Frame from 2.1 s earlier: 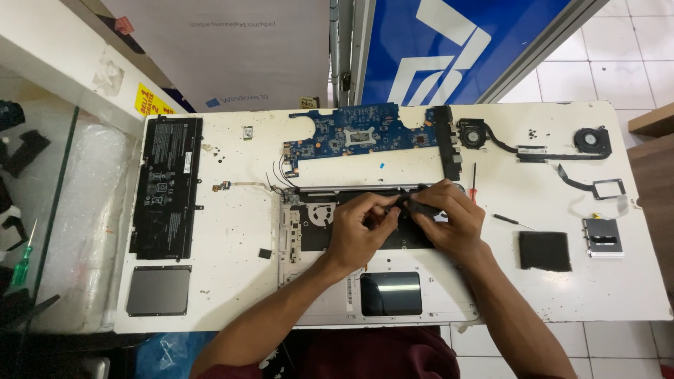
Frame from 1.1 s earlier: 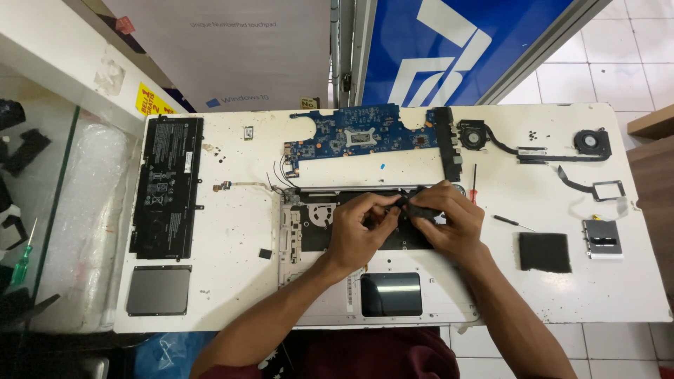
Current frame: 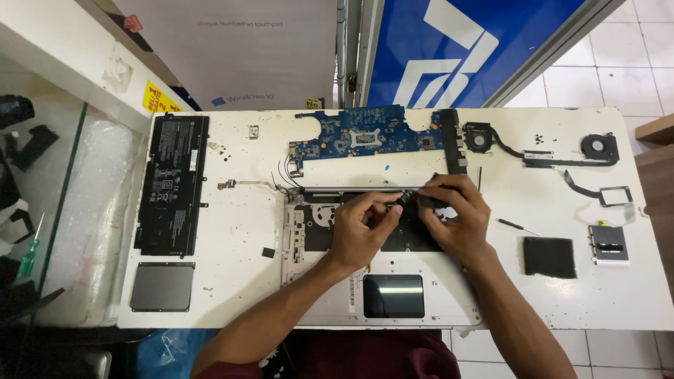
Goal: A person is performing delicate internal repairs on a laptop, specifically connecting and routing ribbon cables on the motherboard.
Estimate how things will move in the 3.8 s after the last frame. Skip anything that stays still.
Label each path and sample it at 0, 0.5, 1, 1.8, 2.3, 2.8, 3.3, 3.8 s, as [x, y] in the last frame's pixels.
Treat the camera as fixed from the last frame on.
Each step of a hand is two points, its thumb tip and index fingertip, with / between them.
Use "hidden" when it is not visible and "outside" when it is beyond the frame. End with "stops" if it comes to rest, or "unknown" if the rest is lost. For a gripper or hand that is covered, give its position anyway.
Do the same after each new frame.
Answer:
small blue circuit board: [404, 199] [403, 200] [401, 200] [395, 195] [389, 198] [390, 203] [399, 204] [403, 201]
black ribbon cable: [429, 202] [427, 203] [425, 202] [419, 203] [425, 197] [416, 208] [421, 208] [427, 205]
left hand: [398, 207]/[401, 196] [409, 219]/[407, 183] [410, 223]/[399, 182] [405, 217]/[392, 177] [404, 213]/[385, 182] [402, 218]/[394, 186] [407, 219]/[406, 183] [414, 222]/[407, 173]
right hand: [424, 192]/[422, 191] [418, 198]/[417, 198] [424, 204]/[416, 202] [414, 202]/[407, 201] [418, 196]/[414, 190] [410, 207]/[401, 205] [408, 206]/[405, 204] [415, 204]/[411, 200]

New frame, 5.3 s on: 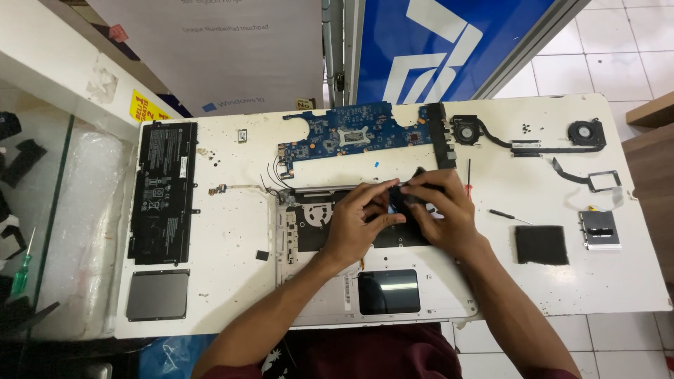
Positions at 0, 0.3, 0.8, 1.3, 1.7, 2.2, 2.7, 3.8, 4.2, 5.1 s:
small blue circuit board: [394, 200] [392, 200] [389, 196] [388, 185] [382, 184] [385, 188] [384, 186] [387, 191] stops
black ribbon cable: [418, 197] [417, 193] [411, 198] [409, 182] [406, 182] [407, 185] [408, 181] [414, 177] [412, 177] [409, 181]
left hand: [404, 216]/[395, 177] [403, 217]/[394, 178] [398, 212]/[394, 176] [396, 204]/[387, 165] [391, 200]/[384, 164] [393, 204]/[387, 167] [391, 204]/[385, 166] [395, 209]/[387, 170] stops
right hand: [407, 196]/[405, 190] [412, 189]/[409, 186] [397, 212]/[391, 205] [396, 178]/[393, 174] [406, 177]/[399, 172] [396, 189]/[390, 186] [395, 190]/[389, 186] [408, 176]/[402, 174] [402, 181]/[393, 179] [399, 187]/[391, 182]

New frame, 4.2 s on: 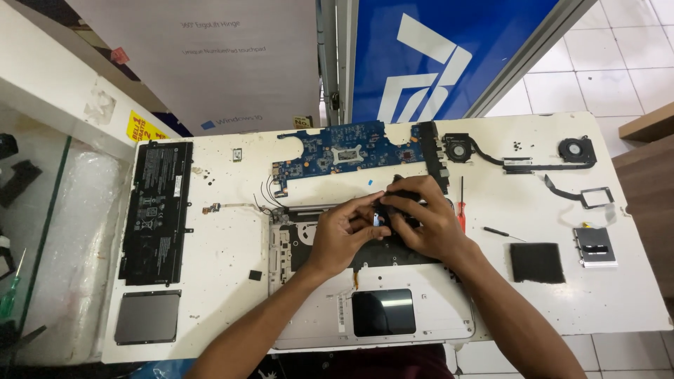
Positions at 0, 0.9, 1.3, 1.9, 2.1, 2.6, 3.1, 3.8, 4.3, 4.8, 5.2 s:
black ribbon cable: [401, 200] [399, 203] [399, 201] [396, 204] [398, 203] [398, 206] [397, 207] [397, 202] [394, 206] [388, 203] [389, 203]
left hand: [386, 231]/[380, 192] [384, 229]/[378, 194] [384, 228]/[379, 194] [384, 226]/[377, 192] [384, 227]/[376, 193] [384, 229]/[377, 196] [381, 228]/[374, 195] [382, 226]/[372, 189] stops
right hand: [392, 203]/[383, 202] [389, 209]/[381, 205] [390, 206]/[382, 203] [384, 212]/[377, 208] [385, 214]/[378, 210] [386, 216]/[377, 212] [384, 216]/[377, 212] [390, 208]/[381, 204] [386, 211]/[377, 206] stops

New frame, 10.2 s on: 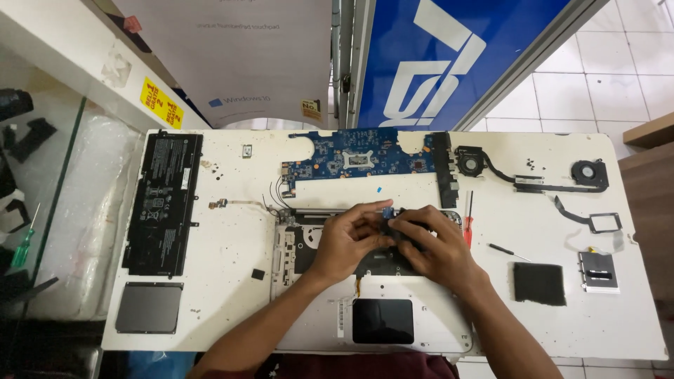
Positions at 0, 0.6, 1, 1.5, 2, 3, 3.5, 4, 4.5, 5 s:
small blue circuit board: [388, 219] [382, 220] [387, 226] [390, 233] [388, 234] [390, 233] [387, 229] [386, 234] stops
black ribbon cable: [408, 226] [406, 235] [407, 239] [412, 239] [410, 239] [411, 239] [410, 239] [406, 241] [408, 246] [408, 240]
left hand: [396, 242]/[389, 200] [389, 241]/[383, 203] [396, 248]/[389, 208] [397, 255]/[392, 216] [397, 255]/[390, 217] [397, 255]/[391, 217] [392, 252]/[385, 212] [394, 258]/[386, 221] [394, 261]/[387, 226] [393, 260]/[386, 227]
right hand: [399, 232]/[391, 227] [397, 232]/[392, 227] [397, 232]/[391, 229] [400, 237]/[394, 236] [403, 233]/[397, 233] [401, 235]/[395, 232] [401, 237]/[399, 235] [396, 242]/[391, 241] [400, 243]/[395, 245] [408, 233]/[403, 234]

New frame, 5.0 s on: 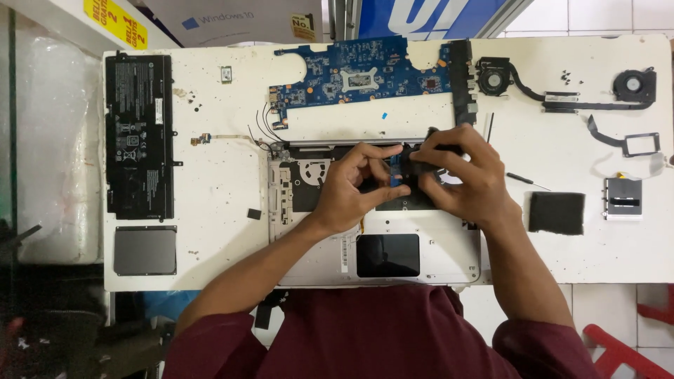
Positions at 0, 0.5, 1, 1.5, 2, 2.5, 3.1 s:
black ribbon cable: [422, 168] [417, 185] [419, 181] [421, 180] [416, 185] [427, 178] [421, 185]
left hand: [403, 193]/[395, 155] [405, 200]/[393, 166] [405, 197]/[389, 168] [405, 199]/[387, 167] [403, 193]/[389, 161] [404, 192]/[395, 154] [405, 194]/[396, 160]
right hand: [422, 160]/[416, 161] [405, 179]/[400, 183] [411, 177]/[406, 176] [414, 175]/[404, 173] [405, 187]/[394, 185] [417, 174]/[407, 174] [411, 185]/[408, 185]

